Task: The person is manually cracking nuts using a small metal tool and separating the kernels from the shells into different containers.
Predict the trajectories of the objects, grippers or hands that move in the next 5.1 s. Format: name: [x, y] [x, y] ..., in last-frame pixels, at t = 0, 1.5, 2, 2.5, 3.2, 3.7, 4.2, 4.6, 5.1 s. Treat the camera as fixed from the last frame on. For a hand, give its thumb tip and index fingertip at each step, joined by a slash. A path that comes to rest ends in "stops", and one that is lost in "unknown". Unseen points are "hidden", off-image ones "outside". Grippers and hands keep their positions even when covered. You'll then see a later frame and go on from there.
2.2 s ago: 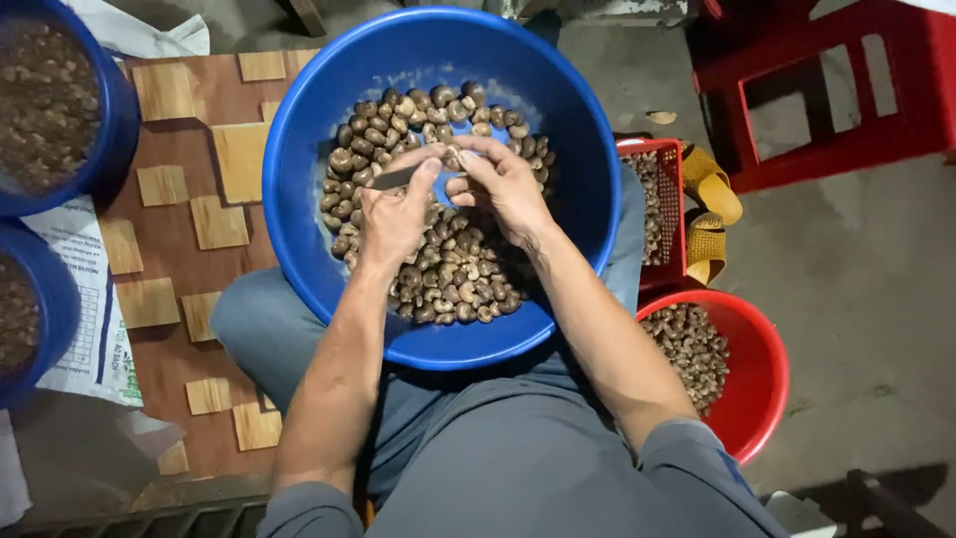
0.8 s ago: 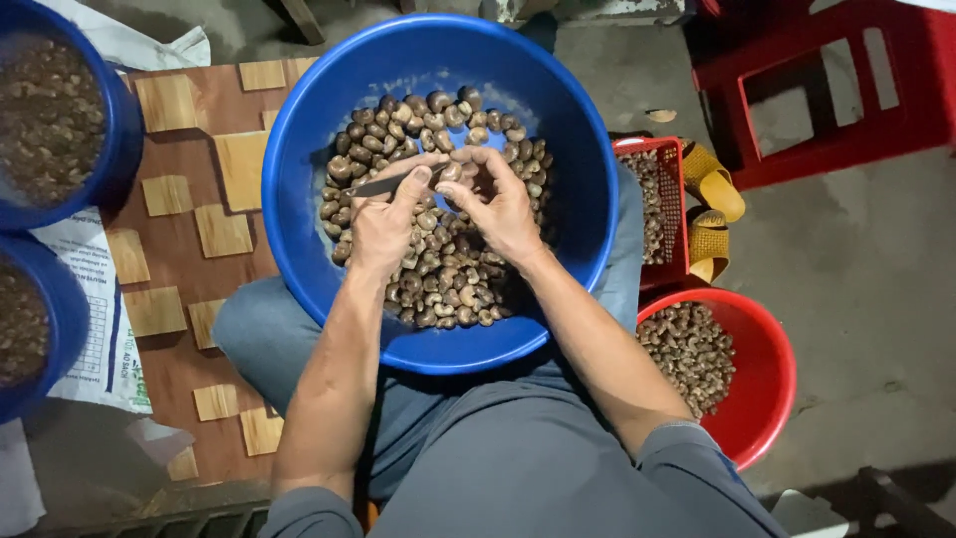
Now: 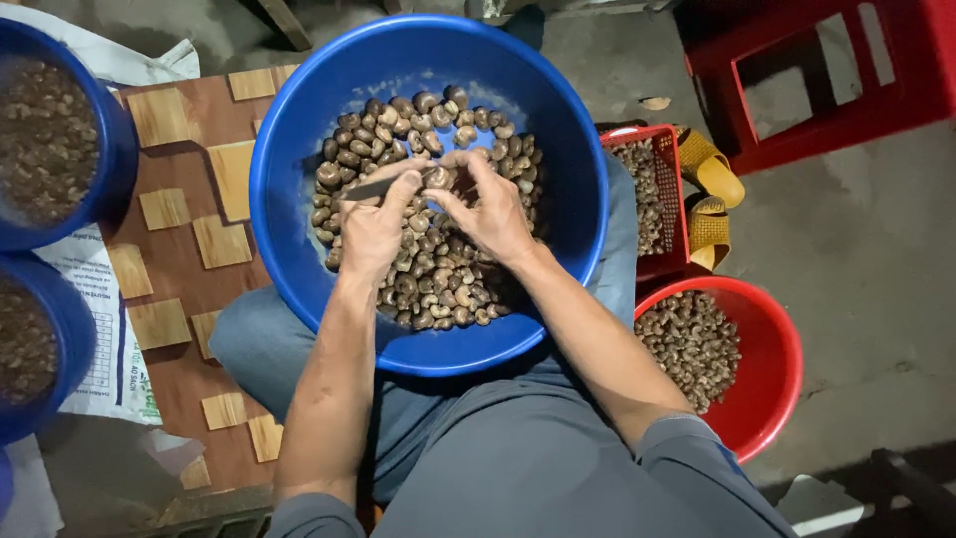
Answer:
brown cashew nut: [439, 178] [501, 182] hidden hidden hidden hidden hidden hidden hidden
left hand: [415, 181]/[420, 168] [409, 165]/[416, 159] [404, 164]/[408, 155] [405, 163]/[411, 151] [404, 166]/[415, 155] [421, 173]/[427, 163] [408, 172]/[419, 161] stops
right hand: [430, 193]/[444, 160] [493, 191]/[495, 167] [697, 323]/[718, 321] [535, 191]/[529, 172] [446, 161]/[445, 145] [436, 181]/[434, 144] [432, 186]/[434, 145] [427, 185]/[438, 145] [426, 185]/[440, 152]

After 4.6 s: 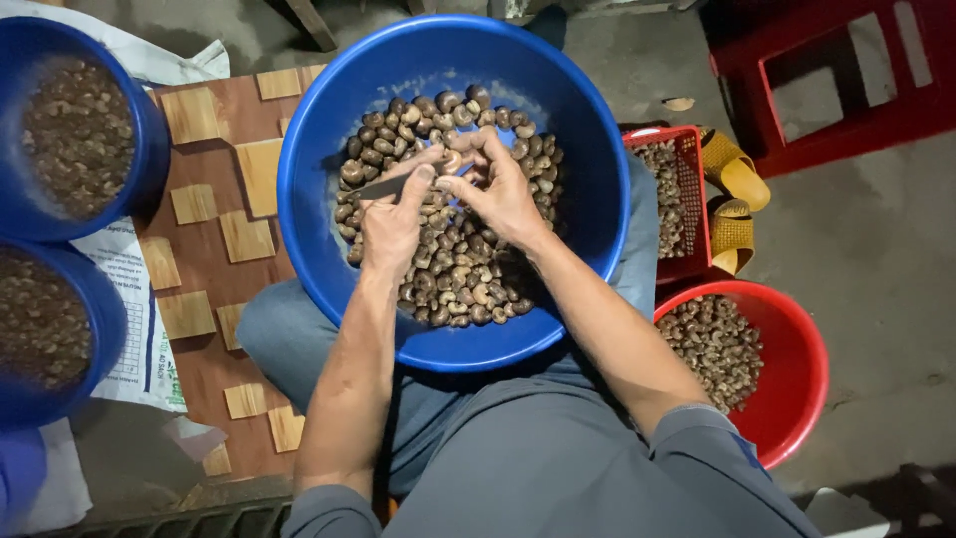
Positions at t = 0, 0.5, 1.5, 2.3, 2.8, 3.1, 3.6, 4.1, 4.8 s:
small dark metal knife: [385, 187] [389, 187] [389, 190] [386, 190] [372, 180] [394, 169] [387, 179] [400, 176] [409, 190]
brown cashew nut: [448, 161] [450, 163] [443, 171] [444, 163] [580, 189] hidden hidden hidden hidden
left hand: [427, 170]/[439, 156] [431, 172]/[441, 159] [432, 169]/[435, 156] [424, 172]/[431, 154] [415, 161]/[417, 151] [433, 157]/[436, 144] [424, 164]/[430, 155] [427, 166]/[438, 157] [447, 179]/[456, 169]
right hand: [446, 180]/[458, 141] [444, 180]/[459, 147] [450, 176]/[440, 152] [461, 169]/[444, 148] [592, 182]/[597, 167] [707, 293]/[710, 289] [667, 220]/[670, 206] [469, 203]/[467, 204] [468, 177]/[465, 144]

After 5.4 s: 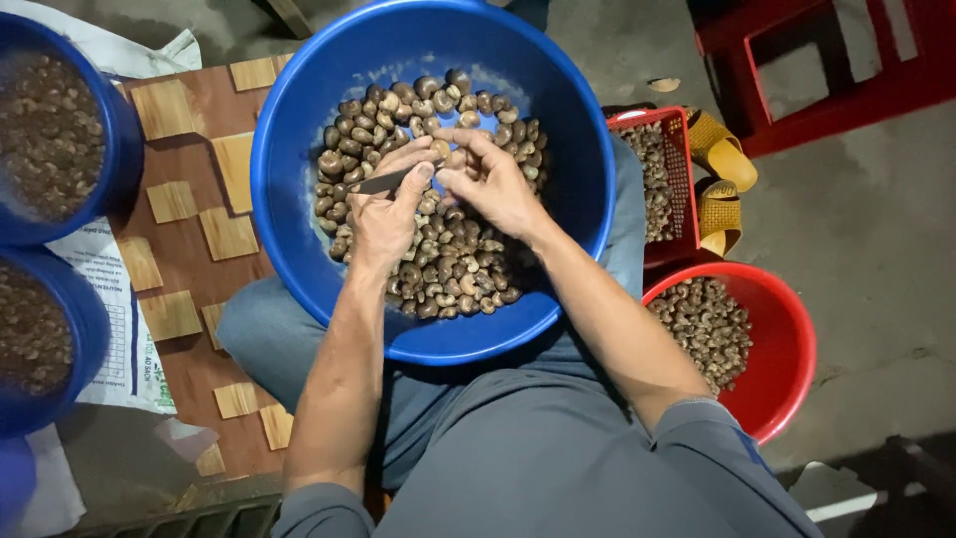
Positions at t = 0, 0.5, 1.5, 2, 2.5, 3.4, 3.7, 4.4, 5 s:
small dark metal knife: [385, 181] [383, 187] [378, 186] [373, 190] [345, 162] [373, 193] [377, 197] [385, 230] [365, 239]
left hand: [428, 167]/[436, 155] [429, 170]/[437, 158] [426, 173]/[432, 165] [426, 173]/[433, 162] [389, 145]/[389, 129] [395, 183]/[397, 176] [399, 188]/[400, 177] [420, 214]/[421, 206] [400, 213]/[410, 202]
right hand: [441, 176]/[440, 134] [442, 183]/[440, 146] [435, 190]/[434, 149] [442, 176]/[432, 149] [723, 237]/[713, 235] [478, 208]/[468, 181] [454, 206]/[443, 200] [461, 214]/[458, 209] [436, 200]/[432, 189]

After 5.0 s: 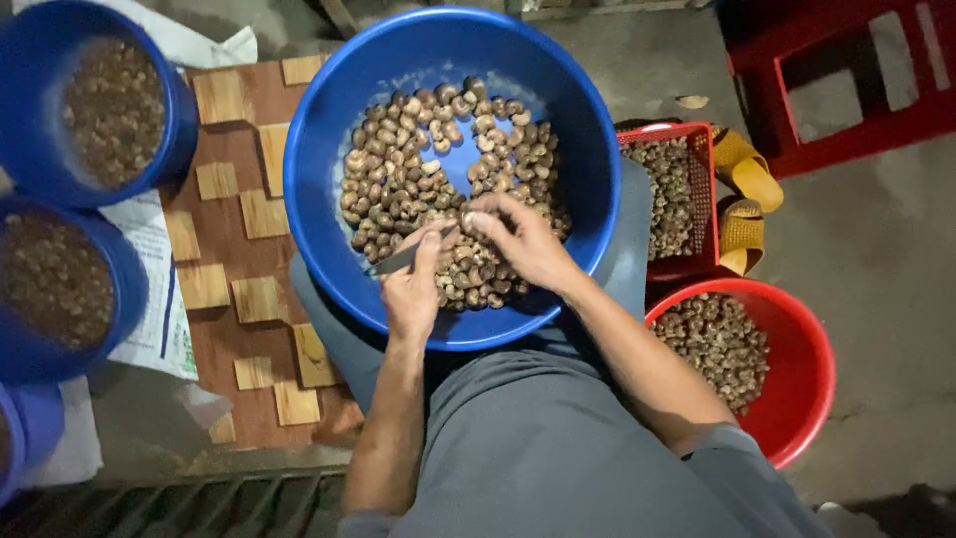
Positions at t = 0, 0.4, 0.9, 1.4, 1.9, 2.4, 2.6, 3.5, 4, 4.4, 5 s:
small dark metal knife: [403, 257] [432, 256] [431, 258] [433, 259] [431, 260] [436, 265] [427, 264] [421, 263] [403, 257] [434, 267] [422, 271]
brown cashew nut: [468, 220] [494, 230] [494, 240] [495, 238] [489, 237] [498, 237] [521, 231] hidden hidden hidden hidden
brown cashew nut: hidden hidden hidden hidden hidden hidden hidden hidden hidden [482, 223] [478, 242]
left hand: [439, 235]/[449, 225] [471, 236]/[481, 222] [476, 241]/[484, 230] [478, 244]/[486, 229] [477, 246]/[481, 233] [477, 243]/[484, 231] [468, 240]/[477, 228] [456, 247]/[459, 238] [433, 240]/[439, 230] [473, 246]/[478, 229] [464, 251]/[472, 237]
right hand: [473, 224]/[470, 212] [500, 242]/[492, 208] [493, 259]/[497, 223] [483, 257]/[502, 223] [483, 254]/[495, 218] [492, 245]/[483, 220] [526, 235]/[519, 224] [608, 213]/[602, 201] [461, 220]/[460, 208] [495, 229]/[481, 212] [485, 255]/[486, 225]

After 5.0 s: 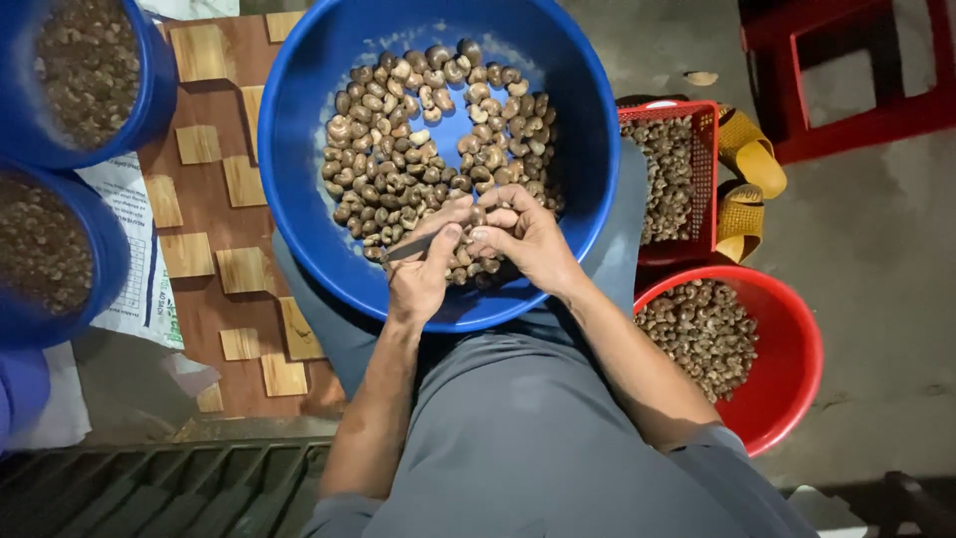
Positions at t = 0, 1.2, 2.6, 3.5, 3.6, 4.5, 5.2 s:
small dark metal knife: [412, 247] [408, 249] [416, 230] [404, 232] [396, 235] [419, 249] [426, 247]
left hand: [457, 227]/[466, 212] [448, 227]/[460, 212] [457, 219]/[463, 215] [438, 218]/[446, 209] [432, 220]/[439, 208] [464, 227]/[471, 211] [471, 229]/[480, 214]
right hand: [479, 232]/[483, 200] [478, 228]/[473, 204] [697, 311]/[720, 315] [483, 175]/[481, 168] [472, 191]/[485, 181] [484, 241]/[483, 207] [488, 238]/[490, 210]

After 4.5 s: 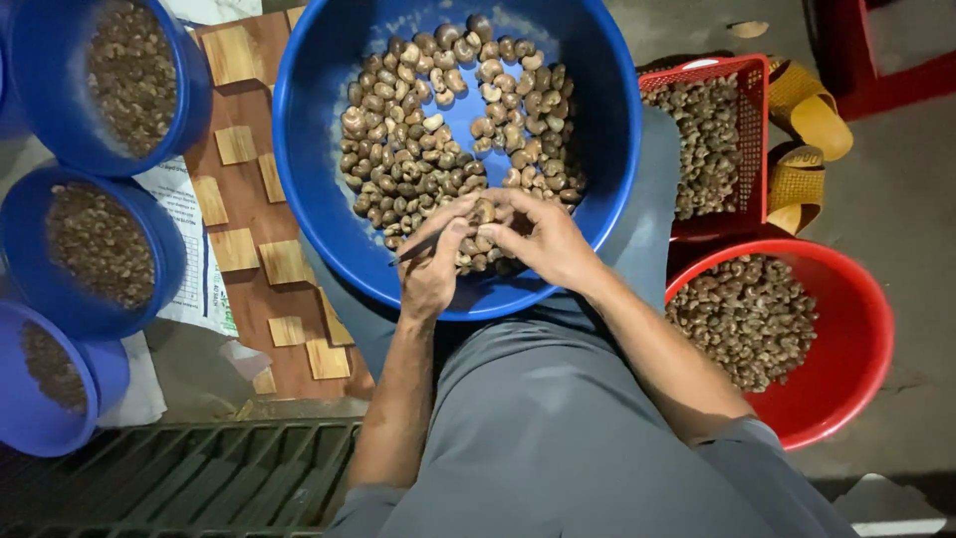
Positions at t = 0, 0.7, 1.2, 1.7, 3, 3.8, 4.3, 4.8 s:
small dark metal knife: [420, 248] [426, 246] [434, 252] [428, 248] [424, 226] [389, 231] [410, 236] [412, 237]
brown cashew nut: hidden hidden hidden hidden hidden [478, 185] [491, 204] [482, 204]
left hand: [464, 223]/[471, 205] [471, 225]/[480, 209] [481, 232]/[488, 217] [477, 227]/[487, 211] [458, 208]/[470, 197] [420, 205]/[439, 190] [454, 214]/[471, 201] [453, 212]/[463, 199]
right hand: [488, 235]/[485, 200] [492, 232]/[492, 203] [490, 231]/[495, 206] [501, 221]/[483, 200] [677, 166]/[674, 145] [479, 207]/[479, 168] [488, 226]/[490, 184] [489, 226]/[480, 188]

